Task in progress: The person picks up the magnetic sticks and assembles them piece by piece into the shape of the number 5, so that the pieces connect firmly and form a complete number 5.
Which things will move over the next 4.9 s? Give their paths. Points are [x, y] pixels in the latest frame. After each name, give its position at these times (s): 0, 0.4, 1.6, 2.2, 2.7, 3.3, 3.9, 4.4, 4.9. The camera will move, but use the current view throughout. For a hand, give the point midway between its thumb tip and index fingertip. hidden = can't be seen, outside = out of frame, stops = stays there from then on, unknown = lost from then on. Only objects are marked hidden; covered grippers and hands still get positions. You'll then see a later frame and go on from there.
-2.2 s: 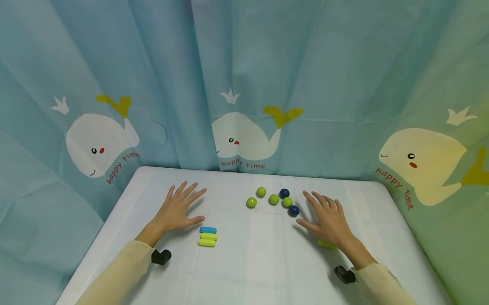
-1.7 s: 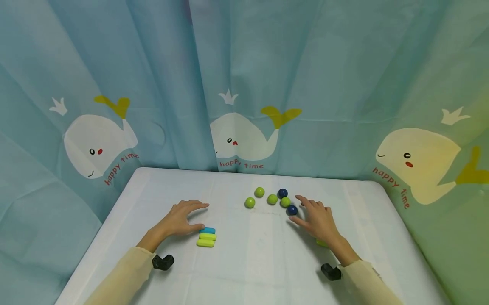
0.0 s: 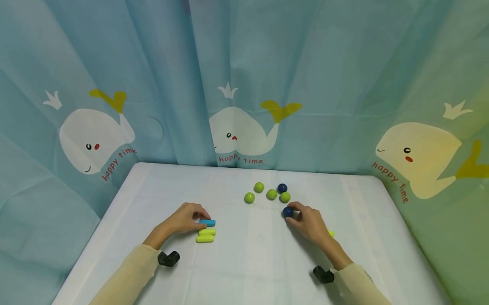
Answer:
light blue magnetic stick: [207, 223] [207, 223] [232, 218] [246, 219] [253, 217] [258, 216] [259, 217] [263, 218] [263, 218]
dark blue magnetic ball: [288, 213] [287, 213] [280, 219] [277, 220] [274, 218] [273, 217] [273, 218] [276, 218] [277, 219]
left hand: [217, 224] [217, 224] [242, 219] [256, 220] [264, 218] [269, 218] [270, 218] [271, 212] [259, 197]
right hand: [297, 213] [297, 214] [289, 219] [286, 221] [284, 218] [282, 218] [282, 219] [285, 219] [286, 220]

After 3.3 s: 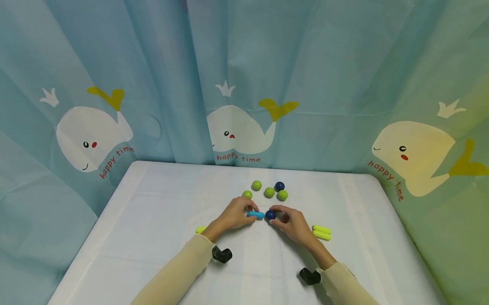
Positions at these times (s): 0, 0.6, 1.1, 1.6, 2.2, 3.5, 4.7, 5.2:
light blue magnetic stick: [256, 214] [257, 215] [260, 216] [261, 216] [266, 213] [266, 213] [259, 208] [258, 207]
green magnetic ball: [247, 196] [247, 196] [247, 196] [247, 196] [248, 196] [244, 204] stops
left hand: [266, 215] [267, 216] [268, 210] [256, 195] [261, 194] [256, 204] stops

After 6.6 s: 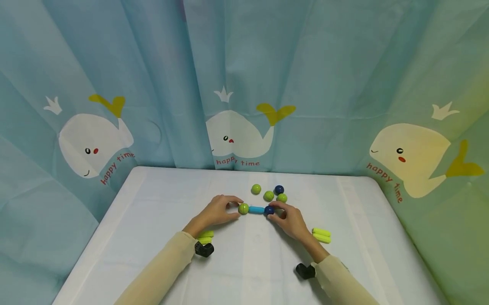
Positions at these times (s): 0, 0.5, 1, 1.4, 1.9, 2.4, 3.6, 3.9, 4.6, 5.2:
lime yellow magnetic stick: [205, 234] [205, 234] [205, 234] [205, 234] [205, 233] [205, 230] [218, 224] [227, 221] [239, 221] [241, 220]
left hand: [251, 210] [239, 213] [228, 218] [219, 225] [217, 229] [216, 230] [228, 224] [237, 221] [250, 221] [251, 219]

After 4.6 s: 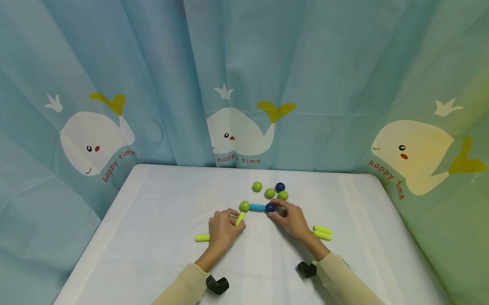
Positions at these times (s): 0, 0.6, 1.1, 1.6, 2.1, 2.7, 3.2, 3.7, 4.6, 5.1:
left hand: [251, 218] [252, 217] [253, 216] [253, 216] [254, 216] [254, 216] [249, 202] [259, 190] [270, 186] [271, 187]

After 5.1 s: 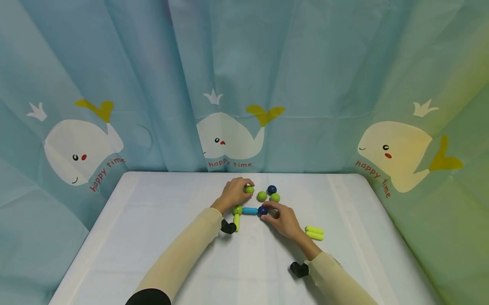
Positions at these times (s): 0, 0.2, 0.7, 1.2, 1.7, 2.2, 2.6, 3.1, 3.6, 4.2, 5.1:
green magnetic ball: [249, 190] [248, 190] [245, 189] [234, 190] [228, 213] [230, 230] [232, 235] stops
left hand: [263, 190] [261, 190] [258, 189] [246, 191] [240, 214] [241, 230] [243, 235] stops
right hand: [272, 211] [271, 211] [272, 211] [271, 212] [271, 210] [271, 210] [271, 210] [270, 210] [267, 207] [248, 215] [243, 224]

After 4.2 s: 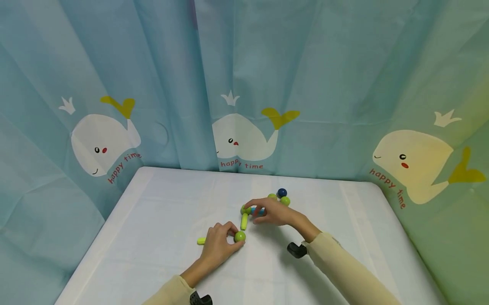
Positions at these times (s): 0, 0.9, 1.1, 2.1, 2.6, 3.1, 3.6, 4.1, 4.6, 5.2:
right hand: [258, 216] [253, 225] [253, 224] [255, 223] [254, 223] [266, 217] [302, 214] [318, 221] [326, 232] [329, 236]

